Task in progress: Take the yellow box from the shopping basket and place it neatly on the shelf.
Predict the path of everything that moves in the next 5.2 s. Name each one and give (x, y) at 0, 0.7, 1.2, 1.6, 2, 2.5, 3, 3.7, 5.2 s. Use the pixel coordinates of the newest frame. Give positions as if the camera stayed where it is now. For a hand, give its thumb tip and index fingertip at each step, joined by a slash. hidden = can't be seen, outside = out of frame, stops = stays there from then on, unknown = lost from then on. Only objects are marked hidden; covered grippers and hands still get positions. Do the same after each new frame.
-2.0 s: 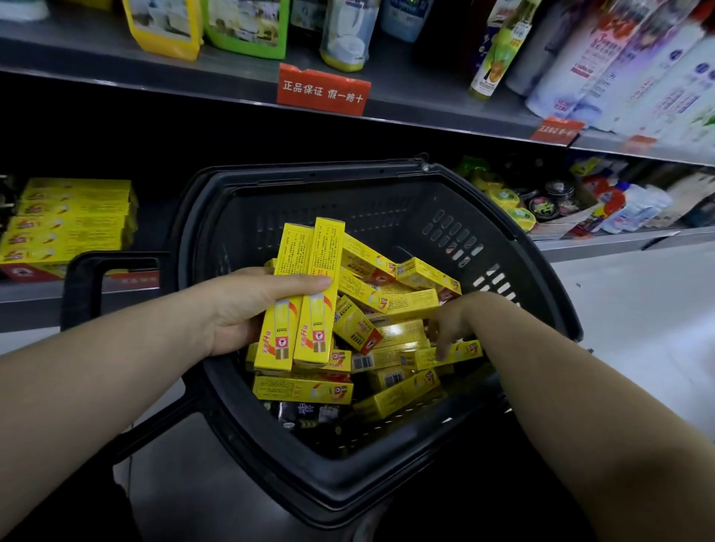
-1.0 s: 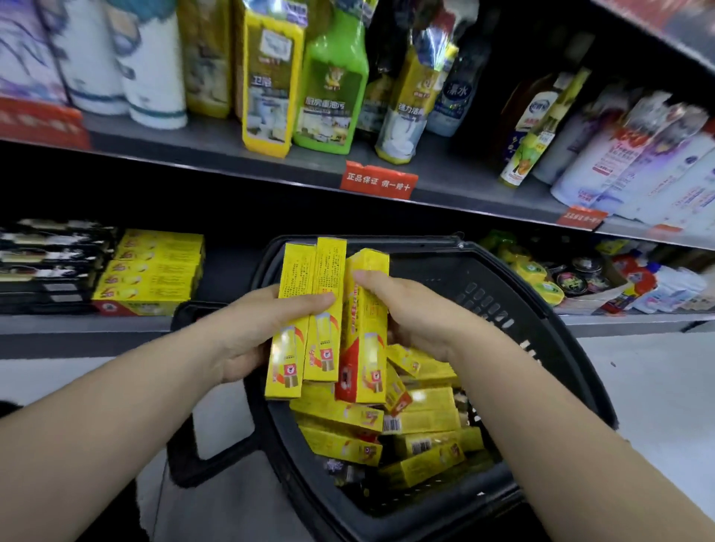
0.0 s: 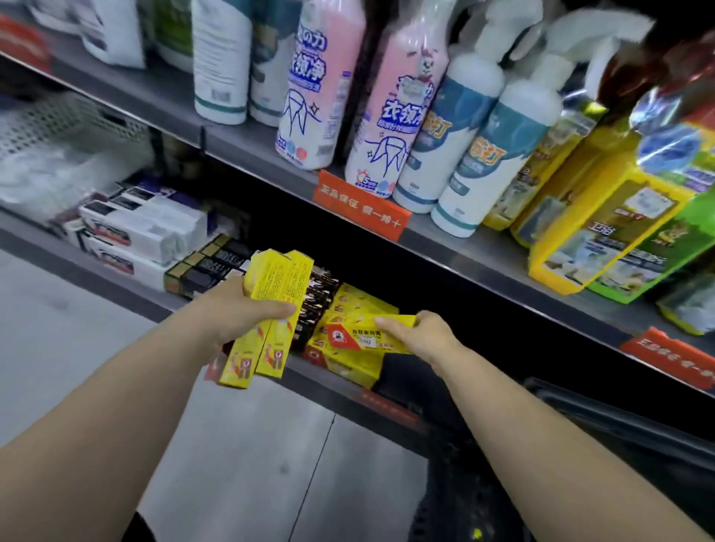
yellow shoe polish box: (252, 321) (271, 319) (286, 330) (306, 332) (289, 324) (289, 325) (291, 325) (337, 331) (364, 318)
yellow shoe polish box: (284, 315) (299, 313) (316, 328) (335, 333) (381, 305) (357, 325) (351, 329) (371, 339) (371, 339)
yellow shoe polish box: (369, 333) (344, 340) (352, 349) stops
left hand: (302, 306)/(279, 297) (310, 307)/(287, 300) (327, 323)/(313, 317) (347, 327)/(337, 321) (330, 309)/(299, 299) (332, 309)/(297, 299) (329, 313)/(300, 304) (341, 333)/(311, 301) (564, 513)/(575, 496)
right hand: (374, 315)/(395, 332) (368, 368)/(375, 339) (331, 295)/(341, 272) (345, 309)/(341, 286) (398, 297)/(406, 301) (354, 351)/(383, 322) (360, 363)/(378, 322) (347, 339)/(349, 317) (569, 485)/(569, 471)

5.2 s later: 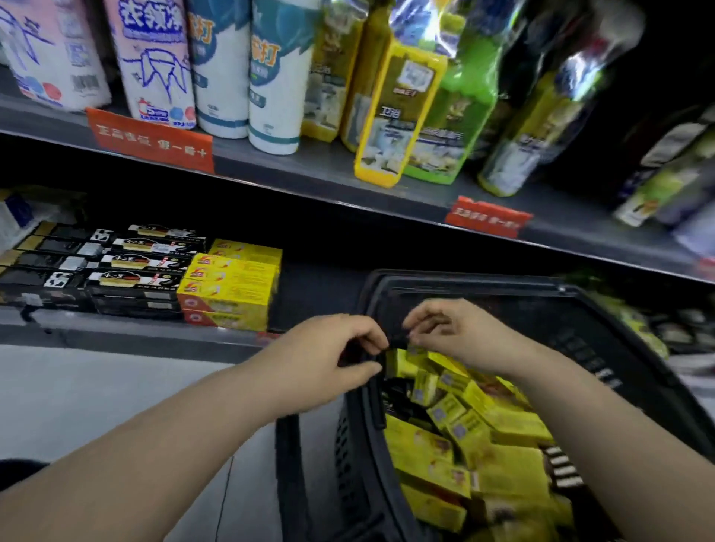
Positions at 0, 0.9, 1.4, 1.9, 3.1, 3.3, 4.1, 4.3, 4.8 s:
yellow shoe polish box: hidden (482, 391) (449, 389) (455, 397) (429, 357) (403, 347) (128, 292) (126, 288) (143, 284)
yellow shoe polish box: hidden hidden (479, 449) (488, 421) (460, 365) (434, 355) (166, 281) (164, 280) (176, 279)
yellow shoe polish box: hidden hidden hidden hidden (501, 374) (471, 362) (296, 279) (268, 266) (251, 251)
left hand: (386, 363)/(395, 347) (503, 414)/(475, 353) (478, 383)/(453, 344) (494, 378)/(466, 352) (459, 351)/(447, 340) (432, 341)/(426, 331) (151, 273)/(138, 279) (152, 268)/(130, 275) (162, 263)/(143, 268)
right hand: (409, 343)/(403, 332) (480, 373)/(479, 340) (481, 476)/(475, 429) (506, 348)/(503, 336) (493, 306)/(482, 329) (468, 283)/(443, 296) (321, 221)/(329, 268) (287, 236)/(304, 258) (268, 249)/(274, 238)

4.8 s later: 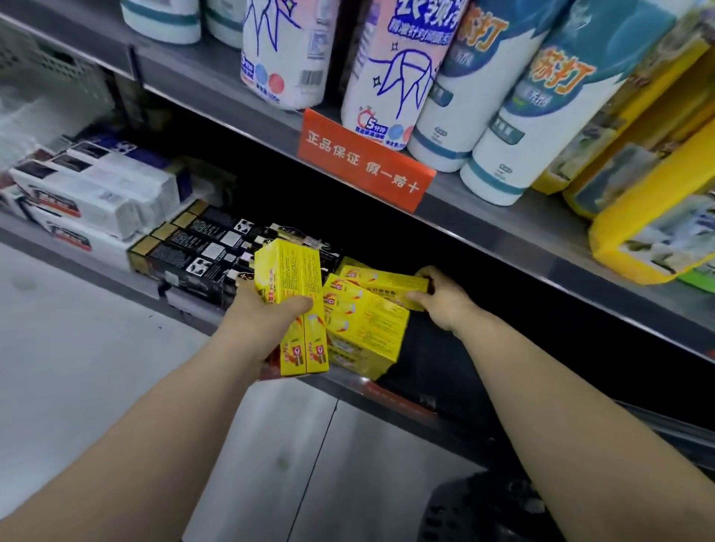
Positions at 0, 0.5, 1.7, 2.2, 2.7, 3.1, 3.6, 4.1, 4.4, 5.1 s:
yellow shoe polish box: (284, 308) (305, 307) (313, 309) (314, 308) (375, 282) (387, 257) (376, 261) (387, 265) stops
yellow shoe polish box: (314, 308) (332, 309) (374, 267) (368, 268) (372, 270) stops
left hand: (310, 292)/(286, 288) (329, 299)/(313, 294) (336, 287)/(310, 303) (335, 290)/(299, 283) (354, 319)/(319, 264) (368, 350)/(354, 308) (363, 358)/(351, 318) (525, 412)/(523, 396) outside outside
right hand: (406, 290)/(414, 277) (396, 304)/(391, 274) (392, 267)/(403, 272) (371, 283)/(375, 241) (381, 297)/(392, 272) (405, 265)/(407, 249) (392, 273)/(400, 255) (499, 357)/(491, 343) (646, 539)/(652, 539) outside

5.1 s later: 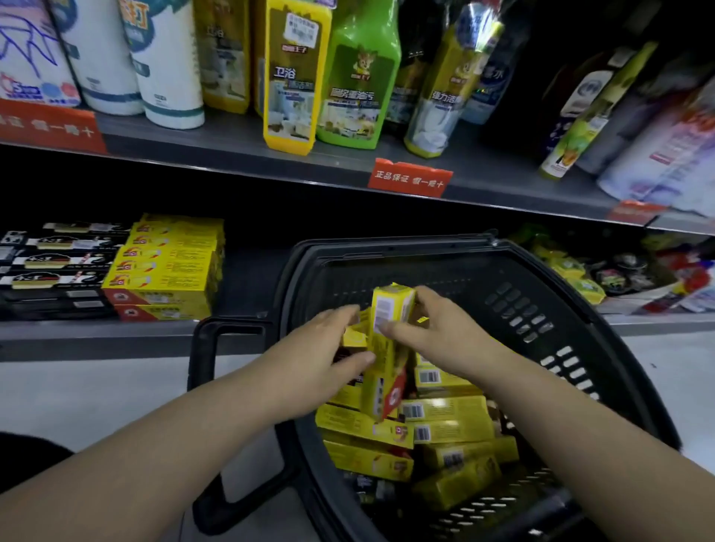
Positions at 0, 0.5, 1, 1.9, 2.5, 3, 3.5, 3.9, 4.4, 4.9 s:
yellow shoe polish box: (388, 350) (356, 349) (354, 333) (334, 315) (331, 319) (327, 316) (325, 318) (321, 319) (245, 301) outside
yellow shoe polish box: hidden (373, 406) (373, 406) (345, 395) (343, 408) (379, 353) (360, 313) (356, 313) (292, 291) (57, 287)
yellow shoe polish box: (364, 427) (364, 427) (364, 427) (364, 427) (364, 427) (364, 427) (364, 427) (366, 416) (330, 302) (198, 237)
left hand: (380, 353)/(374, 298) (388, 332)/(384, 347) (362, 293)/(367, 309) (349, 294)/(354, 302) (346, 297)/(346, 304) (341, 294)/(340, 303) (363, 316)/(353, 301) (358, 314)/(351, 307) (295, 281)/(293, 281) (62, 282)/(65, 288)
right hand: (378, 321)/(390, 313) (377, 359)/(377, 351) (354, 357)/(358, 317) (368, 408)/(362, 376) (359, 426)/(364, 395) (383, 360)/(392, 355) (371, 372)/(364, 371) (378, 423)/(383, 414) (319, 269)/(319, 298) (203, 224)/(204, 216)

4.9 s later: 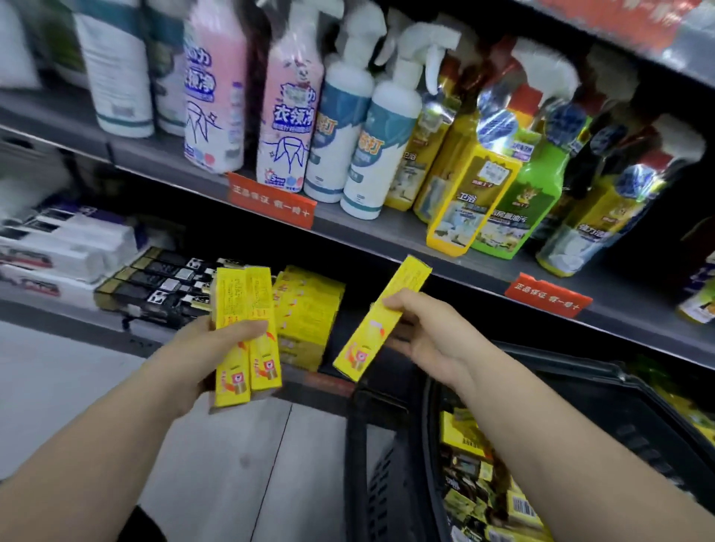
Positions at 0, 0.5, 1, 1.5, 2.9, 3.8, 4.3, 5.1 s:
yellow shoe polish box: (231, 336) (187, 301) (200, 300) (211, 301) (246, 307) (251, 304) (287, 297) (301, 286)
yellow shoe polish box: (263, 329) (216, 297) (226, 297) (237, 298) (312, 295) (294, 300) stops
yellow shoe polish box: (382, 317) (293, 286) (294, 306) (290, 314) stops
left hand: (269, 326)/(263, 329) (221, 290)/(202, 292) (229, 292)/(210, 292) (243, 291)/(219, 294) (260, 281)/(262, 304) (261, 288)/(259, 300) (253, 266)/(263, 289) (277, 315)/(253, 293)
right hand: (382, 305)/(385, 300) (305, 282)/(329, 286) (304, 316)/(328, 301) (303, 331)/(319, 306) (320, 275)/(334, 288) (294, 332)/(303, 289) (295, 311)/(298, 285) (310, 301)/(318, 281)

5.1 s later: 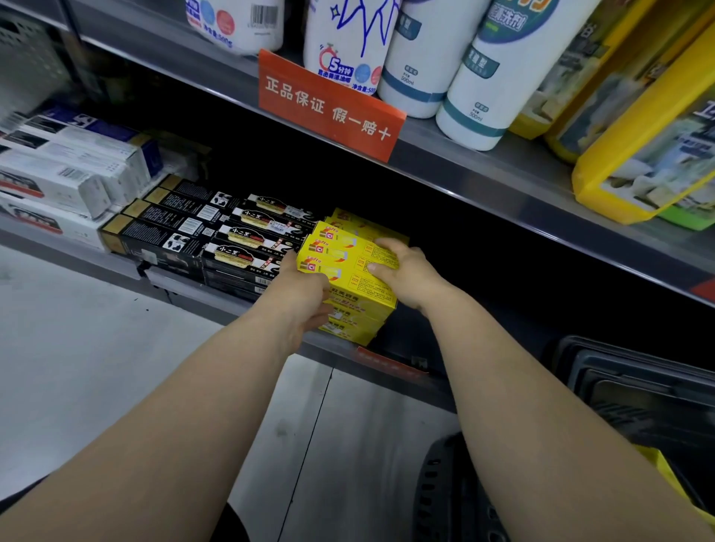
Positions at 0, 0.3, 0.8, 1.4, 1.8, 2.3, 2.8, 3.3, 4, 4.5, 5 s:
yellow shoe polish box: hidden hidden outside outside outside outside outside outside outside (676, 525) (291, 301)
yellow shoe polish box: hidden hidden hidden hidden (612, 473) outside outside outside outside (668, 471) (329, 292)
yellow shoe polish box: hidden hidden outside outside outside outside outside outside outside outside (498, 357)
left hand: (325, 284)/(294, 249) (376, 285)/(378, 257) outside/(711, 526) outside/(677, 455) outside/(699, 502) outside outside outside outside/(714, 512) outside/(645, 446) (338, 307)/(329, 293)
right hand: (367, 263)/(377, 235) (403, 272)/(413, 255) (674, 476)/(671, 461) outside (597, 480)/(599, 433) outside outside outside outside outside/(706, 415) (510, 289)/(516, 294)

